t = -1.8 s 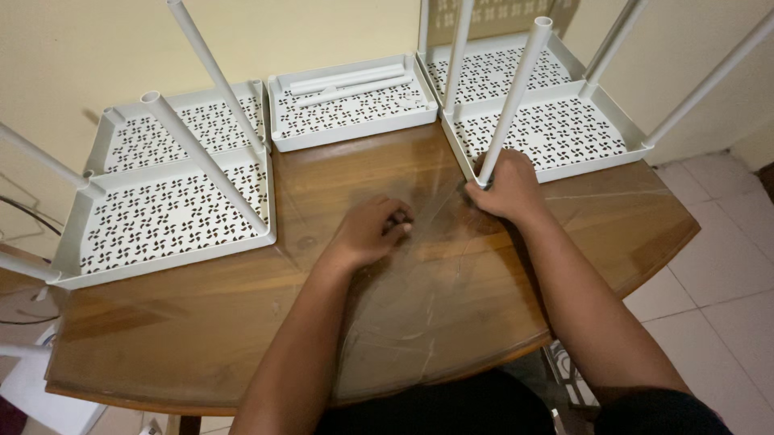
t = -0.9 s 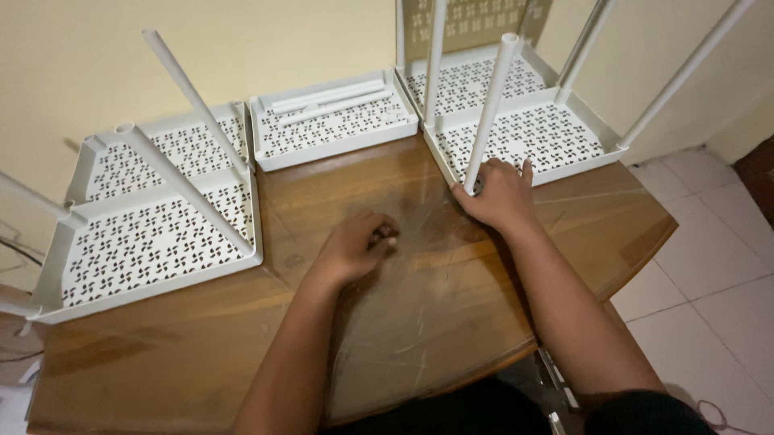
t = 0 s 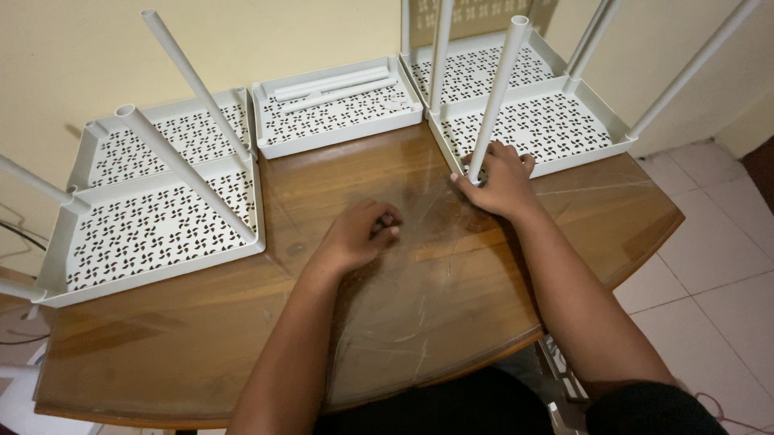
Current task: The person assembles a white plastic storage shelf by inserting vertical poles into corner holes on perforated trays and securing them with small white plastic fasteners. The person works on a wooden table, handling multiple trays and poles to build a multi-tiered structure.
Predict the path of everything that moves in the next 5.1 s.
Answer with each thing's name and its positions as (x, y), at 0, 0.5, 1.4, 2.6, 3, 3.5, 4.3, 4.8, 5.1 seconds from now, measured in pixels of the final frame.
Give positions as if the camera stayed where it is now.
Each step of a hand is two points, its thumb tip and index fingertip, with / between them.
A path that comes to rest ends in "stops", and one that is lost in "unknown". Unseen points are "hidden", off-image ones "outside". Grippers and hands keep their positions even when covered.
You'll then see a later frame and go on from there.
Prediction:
white perforated tray with four poles: (155, 232) (155, 232) (155, 232) (184, 252) (238, 246) (283, 230) (314, 228) (319, 258) (348, 310)
left hand: (394, 234)/(395, 220) (390, 234)/(392, 221) (329, 245)/(326, 219) (275, 291)/(282, 262) (305, 286)/(307, 263) (299, 278)/(308, 265) (321, 285)/(321, 277) (315, 298)/(319, 279) (267, 359)/(262, 343)
right hand: (454, 182)/(467, 167) (472, 162)/(479, 175) (332, 220)/(360, 222) (298, 232)/(292, 206) (341, 203)/(343, 206) (393, 164)/(415, 140) (351, 293)/(341, 269) (345, 304)/(331, 277) (371, 375)/(355, 343)

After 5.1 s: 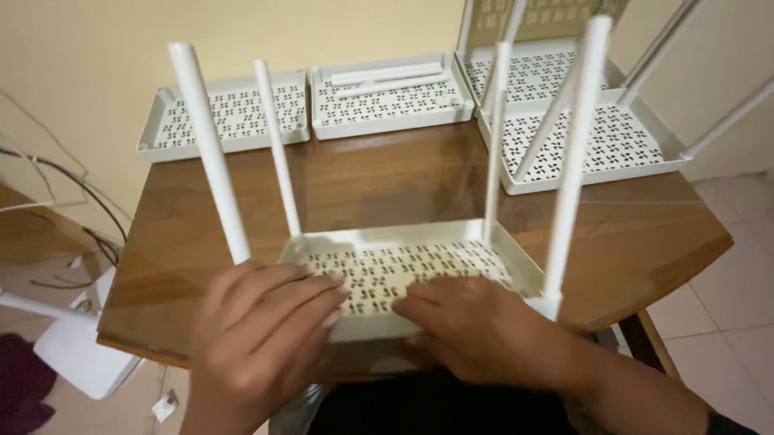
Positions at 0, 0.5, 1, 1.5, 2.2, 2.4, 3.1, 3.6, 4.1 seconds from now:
white perforated tray with four poles: (405, 280) (493, 338) (439, 300) (428, 284) (446, 281) (453, 279) (514, 263) (549, 257) (639, 237)
white perforated tray with four poles: (580, 143) (580, 143) (580, 143) (603, 147) (582, 145) (577, 146) stops
left hand: (331, 312)/(330, 295) (371, 313)/(362, 280) (309, 293)/(297, 275) (288, 261)/(294, 244) (330, 270)/(333, 257) (341, 273)/(340, 260) (460, 322)/(446, 311) (464, 329)/(460, 299) (490, 294)/(494, 268)
right hand: (414, 348)/(403, 315) (533, 418)/(531, 403) (481, 371)/(483, 355) (586, 208)/(581, 182) (542, 196)/(534, 184) (543, 192)/(536, 177) (685, 261)/(672, 250) (494, 291)/(490, 272) (559, 261)/(571, 224)

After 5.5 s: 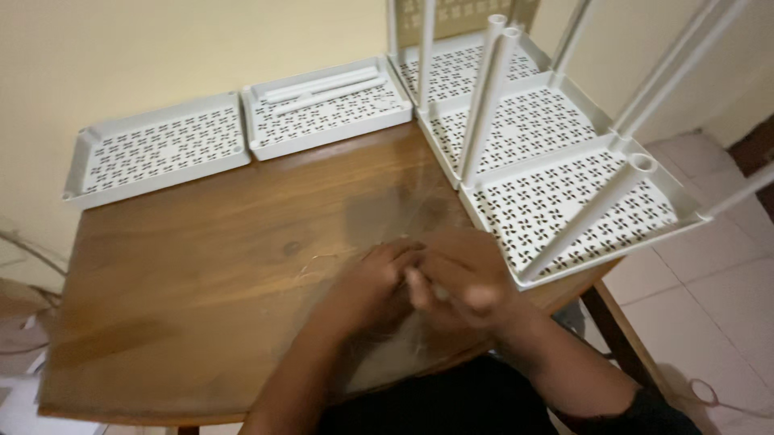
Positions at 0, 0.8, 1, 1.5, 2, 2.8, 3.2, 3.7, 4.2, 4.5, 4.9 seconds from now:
white perforated tray: (161, 150) (161, 150) (161, 150) (153, 134) (158, 158) (204, 234) (247, 233) (274, 224) (285, 221) (286, 224) (295, 253)
white plastic pole: hidden hidden hidden (362, 123) (362, 123) (362, 123) (363, 123) (364, 123) (338, 120) (309, 108) (338, 118)
left hand: (416, 283)/(422, 253) (304, 252)/(294, 236) (287, 232)/(271, 211) (232, 179)/(217, 150) (237, 197)/(229, 186) (287, 264)/(297, 252) (328, 267)/(342, 257) (349, 262)/(367, 255) (370, 275)/(375, 256) (364, 261)/(359, 246) (372, 275)/(364, 275)
right hand: (415, 270)/(416, 266) (289, 168)/(301, 170) (306, 136)/(307, 129) (319, 160)/(314, 131) (318, 158)/(315, 132) (322, 151)/(321, 131) (328, 142)/(328, 126) (339, 144)/(335, 130) (330, 130)/(322, 117) (306, 116)/(297, 98) (331, 132)/(320, 116)

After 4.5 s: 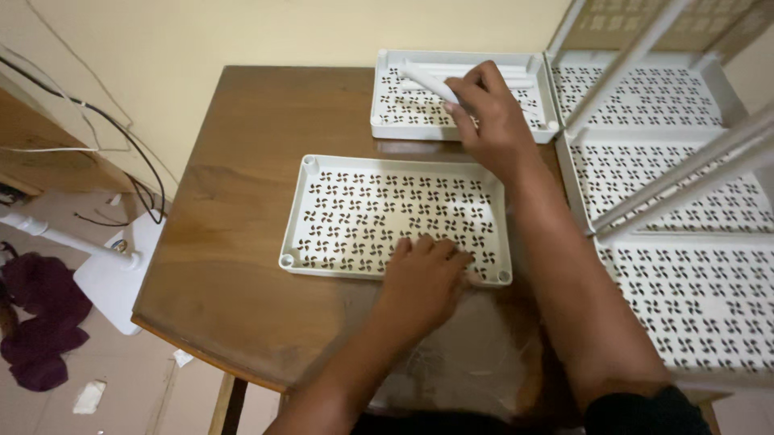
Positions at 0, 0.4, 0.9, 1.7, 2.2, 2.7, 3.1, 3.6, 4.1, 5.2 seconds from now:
white perforated tray: (397, 220) (405, 266) (396, 283) (378, 292) (378, 290) (376, 290) (375, 290) (376, 291) (377, 293) (379, 259)
white plastic pole: (457, 99) (504, 129) (565, 154) (560, 153) (554, 154) (544, 149) (534, 153) (525, 154) (521, 155) (516, 131)
left hand: (466, 282)/(464, 264) (473, 303)/(461, 297) (495, 254)/(483, 207) (472, 253)/(479, 221) (468, 259)/(482, 219) (472, 259)/(481, 217) (471, 258)/(482, 216) (470, 255)/(479, 219) (471, 257)/(478, 220) (474, 230)/(473, 193)
right hand: (451, 108)/(448, 86) (493, 145)/(483, 120) (556, 150)/(532, 155) (549, 153)/(534, 172) (537, 160)/(521, 175) (522, 156)/(515, 185) (507, 164)/(510, 199) (501, 169)/(513, 198) (496, 170)/(501, 199) (496, 115)/(495, 149)

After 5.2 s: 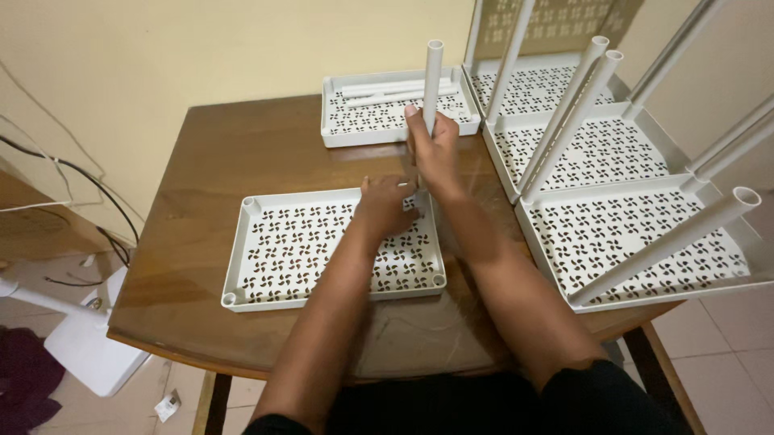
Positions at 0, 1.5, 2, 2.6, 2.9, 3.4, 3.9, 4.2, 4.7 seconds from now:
right hand: (410, 109)/(416, 138) (414, 117)/(423, 141) (412, 119)/(414, 145) (415, 120)/(417, 150) (414, 122)/(418, 154) (411, 126)/(422, 155) (405, 131)/(419, 153) (405, 127)/(418, 151) (416, 119)/(410, 136)

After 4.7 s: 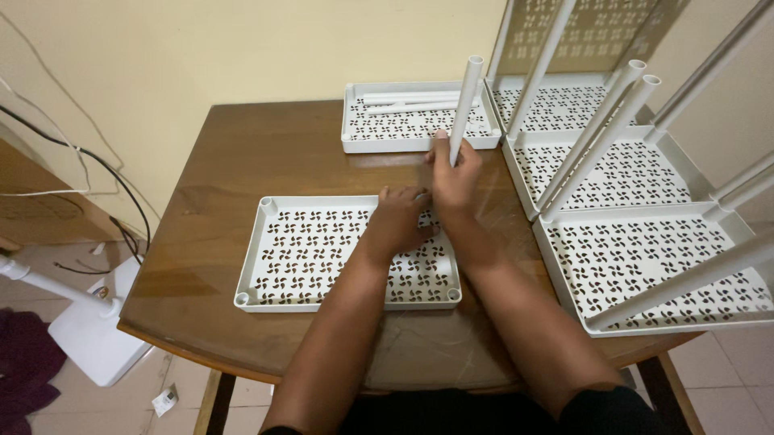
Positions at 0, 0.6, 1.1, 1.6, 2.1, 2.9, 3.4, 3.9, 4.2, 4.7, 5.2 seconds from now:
white perforated tray: (348, 253) (349, 254) (348, 252) (350, 252) (351, 252) (343, 253) (333, 234) (326, 218) (326, 214) (322, 199) (327, 206)
white plastic pole: (457, 135) (454, 136) (457, 137) (450, 132) (453, 131) (426, 111) stops
white plastic pole: (422, 106) (422, 106) (422, 106) (422, 106) (422, 106) (422, 106) (422, 106) (422, 106) (427, 108) (435, 76) (485, 63)
left hand: (434, 234)/(433, 198) (433, 233)/(430, 196) (434, 234)/(434, 195) (435, 235)/(433, 201) (434, 234)/(434, 195) (419, 232)/(427, 186) (413, 214)/(416, 176) (404, 198)/(406, 153) (403, 196)/(400, 151) (407, 182)/(399, 137) (416, 258)/(415, 227)
right hand: (439, 129)/(432, 146) (435, 134)/(438, 166) (433, 140)/(444, 171) (426, 146)/(444, 170) (426, 144)/(439, 166) (456, 147)/(446, 151) (440, 135)/(435, 145) (430, 119)/(432, 109) (422, 119)/(427, 119) (441, 82)/(440, 77) (483, 62)/(488, 47)

